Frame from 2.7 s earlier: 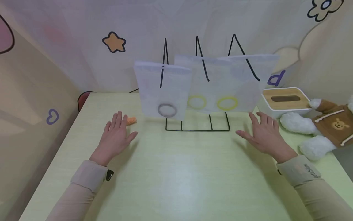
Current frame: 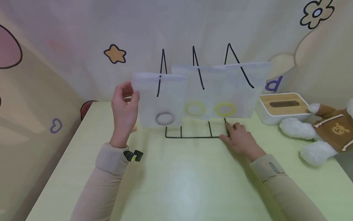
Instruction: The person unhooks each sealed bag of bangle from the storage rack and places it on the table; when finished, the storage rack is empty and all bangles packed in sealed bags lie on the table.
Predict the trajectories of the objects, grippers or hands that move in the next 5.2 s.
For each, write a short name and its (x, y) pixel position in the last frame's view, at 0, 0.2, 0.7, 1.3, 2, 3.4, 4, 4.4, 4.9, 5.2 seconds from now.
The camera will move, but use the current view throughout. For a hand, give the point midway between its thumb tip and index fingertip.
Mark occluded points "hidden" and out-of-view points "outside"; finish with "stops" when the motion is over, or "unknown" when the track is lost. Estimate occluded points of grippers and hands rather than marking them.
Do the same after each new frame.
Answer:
sealed bag with dark brown bangle: (161, 101) (162, 102) (161, 103) (160, 104) (160, 104) (156, 112) (156, 115) (153, 116) (152, 119) (150, 120)
left hand: (139, 89) (140, 88) (144, 89) (144, 89) (144, 90) (142, 94) (142, 94) (140, 97) (136, 100) (134, 101)

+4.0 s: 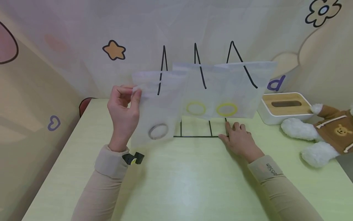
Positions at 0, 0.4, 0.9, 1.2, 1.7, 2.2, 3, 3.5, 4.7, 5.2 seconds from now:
sealed bag with dark brown bangle: (156, 114) (153, 115) (151, 118) (150, 119) (146, 121) (135, 127) (124, 134) (124, 138) (124, 137) (128, 141)
left hand: (142, 93) (139, 96) (136, 99) (134, 100) (127, 103) (115, 109) (103, 116) (102, 119) (106, 119) (110, 121)

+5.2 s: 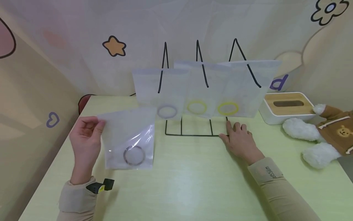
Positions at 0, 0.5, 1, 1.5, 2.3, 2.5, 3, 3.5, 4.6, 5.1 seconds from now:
sealed bag with dark brown bangle: (128, 140) (127, 153) (130, 160) (128, 161) (128, 160) (127, 159) (129, 158) (130, 157) (130, 164) (130, 165)
left hand: (110, 120) (115, 127) (122, 134) (123, 135) (121, 132) (121, 132) (120, 135) (122, 136) (121, 151) (119, 152)

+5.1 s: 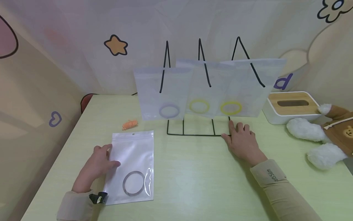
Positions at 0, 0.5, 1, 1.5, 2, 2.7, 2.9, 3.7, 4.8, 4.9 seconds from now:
sealed bag with dark brown bangle: (131, 166) (144, 156) stops
left hand: (121, 152) (123, 138) (132, 120) (140, 110) (142, 104) (148, 101) (146, 101) (150, 101) (154, 103) (154, 102)

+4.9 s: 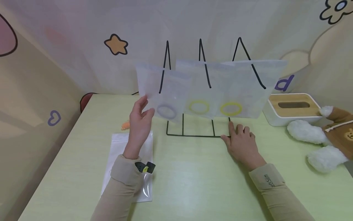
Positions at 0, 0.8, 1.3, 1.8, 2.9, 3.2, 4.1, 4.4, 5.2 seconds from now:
sealed bag with lavender bangle: (163, 94) (163, 94) (165, 94) (166, 95) (164, 99) (163, 100) (163, 105) (162, 109) (161, 120)
left hand: (153, 103) (149, 98) (146, 95) (145, 97) (154, 101) (154, 101) (155, 107) (154, 111) (153, 127)

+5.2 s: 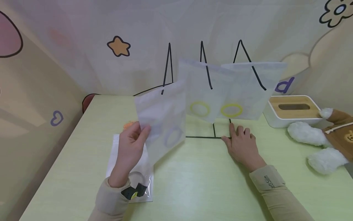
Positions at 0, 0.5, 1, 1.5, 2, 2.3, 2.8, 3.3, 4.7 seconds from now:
sealed bag with lavender bangle: (163, 121) (162, 124) (164, 129) (165, 138) (167, 154) (168, 156) (167, 162) (165, 166) (166, 168)
left hand: (155, 127) (154, 128) (155, 131) (157, 136) (153, 145) (153, 147) (150, 151) (151, 149) (163, 116)

